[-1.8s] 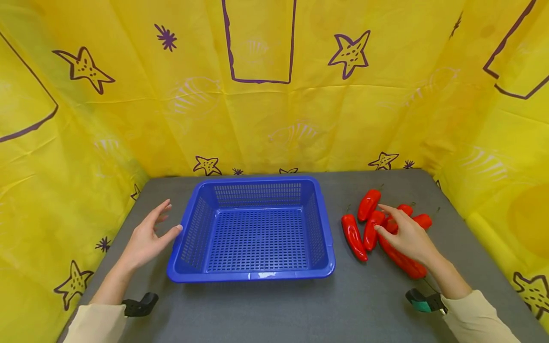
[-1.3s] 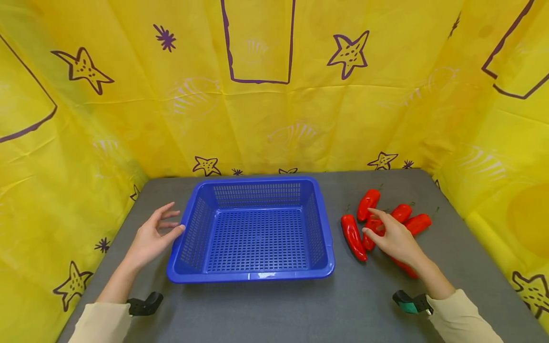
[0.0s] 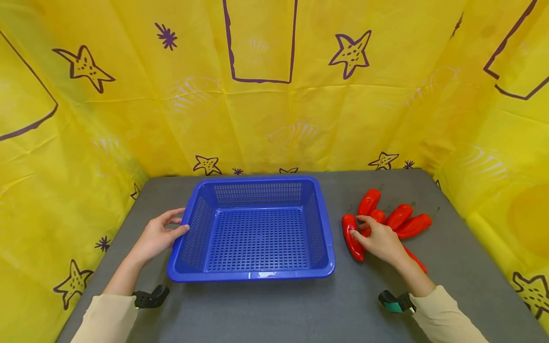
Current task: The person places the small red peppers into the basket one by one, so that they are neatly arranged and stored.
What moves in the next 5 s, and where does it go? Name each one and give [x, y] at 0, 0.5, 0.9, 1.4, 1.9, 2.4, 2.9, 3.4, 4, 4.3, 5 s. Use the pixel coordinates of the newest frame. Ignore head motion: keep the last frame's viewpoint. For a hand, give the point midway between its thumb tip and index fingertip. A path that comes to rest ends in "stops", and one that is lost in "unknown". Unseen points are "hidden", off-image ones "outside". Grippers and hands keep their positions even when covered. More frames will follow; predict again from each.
red pepper: [352, 238] [347, 238] [345, 237] [344, 237] [344, 236] [343, 231] [343, 222] [344, 209] [334, 196] [323, 194] [295, 198]
right hand: [353, 226] [344, 230] [340, 233] [339, 231] [339, 232] [340, 226] [340, 216] [340, 203] [329, 188] [317, 185] [290, 189]

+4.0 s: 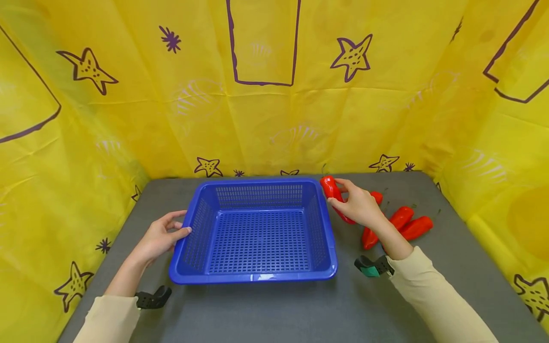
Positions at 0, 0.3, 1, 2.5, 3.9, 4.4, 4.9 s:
red pepper: [335, 198] [324, 196] [297, 200] [253, 215] [230, 232] [227, 236] [226, 237]
right hand: [331, 189] [318, 187] [291, 191] [247, 206] [223, 223] [219, 227] [217, 229]

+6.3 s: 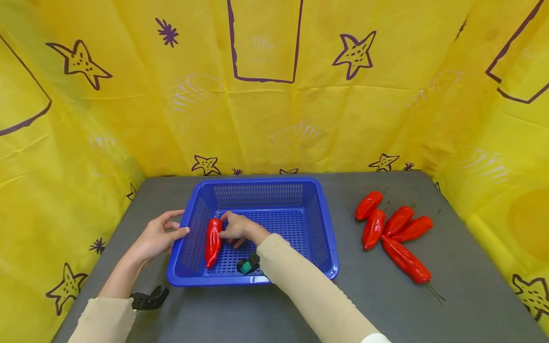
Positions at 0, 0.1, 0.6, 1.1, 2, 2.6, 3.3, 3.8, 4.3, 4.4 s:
right hand: [215, 230] [215, 230] [217, 219] [217, 213] [224, 206] [256, 198] [288, 200] [315, 204] [347, 204] [356, 204]

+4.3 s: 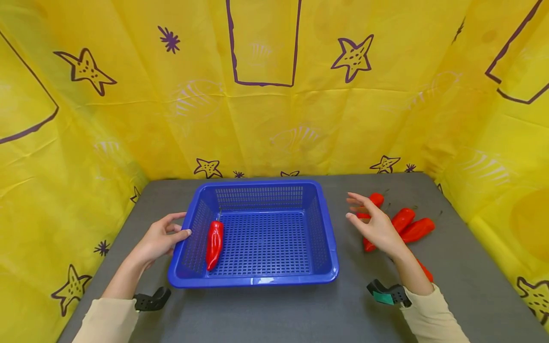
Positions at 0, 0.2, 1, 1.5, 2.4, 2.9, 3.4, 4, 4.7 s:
red pepper: [370, 242] [370, 242] [370, 242] [370, 242] [370, 232] [367, 231] [366, 230] [368, 231] [364, 221]
right hand: [346, 205] [355, 205] [381, 209] [383, 213] [375, 217] [369, 216] [365, 215] [367, 216] [363, 205]

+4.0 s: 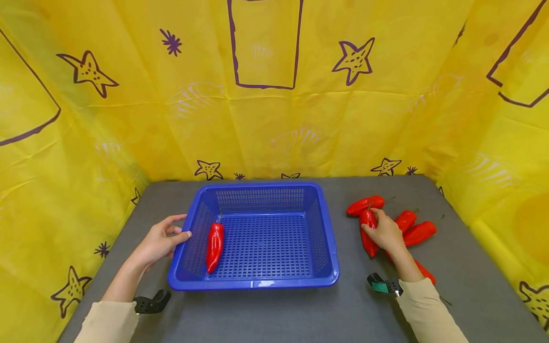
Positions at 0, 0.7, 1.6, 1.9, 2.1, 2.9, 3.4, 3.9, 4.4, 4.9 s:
red pepper: [369, 233] [366, 223] [364, 210] [359, 207] [355, 203] [330, 198] [312, 201] [295, 206] [280, 211] [270, 217]
right hand: [367, 218] [364, 207] [362, 193] [358, 189] [353, 186] [327, 181] [308, 184] [290, 189] [275, 194] [263, 201]

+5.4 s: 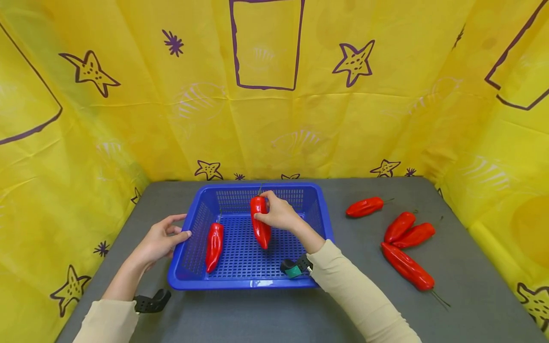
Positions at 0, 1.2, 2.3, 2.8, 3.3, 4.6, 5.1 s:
red pepper: [261, 223] [244, 233] [237, 243] [234, 246] stops
right hand: [254, 206] [238, 220] [233, 230] [230, 233] [227, 234] [232, 224] [236, 212]

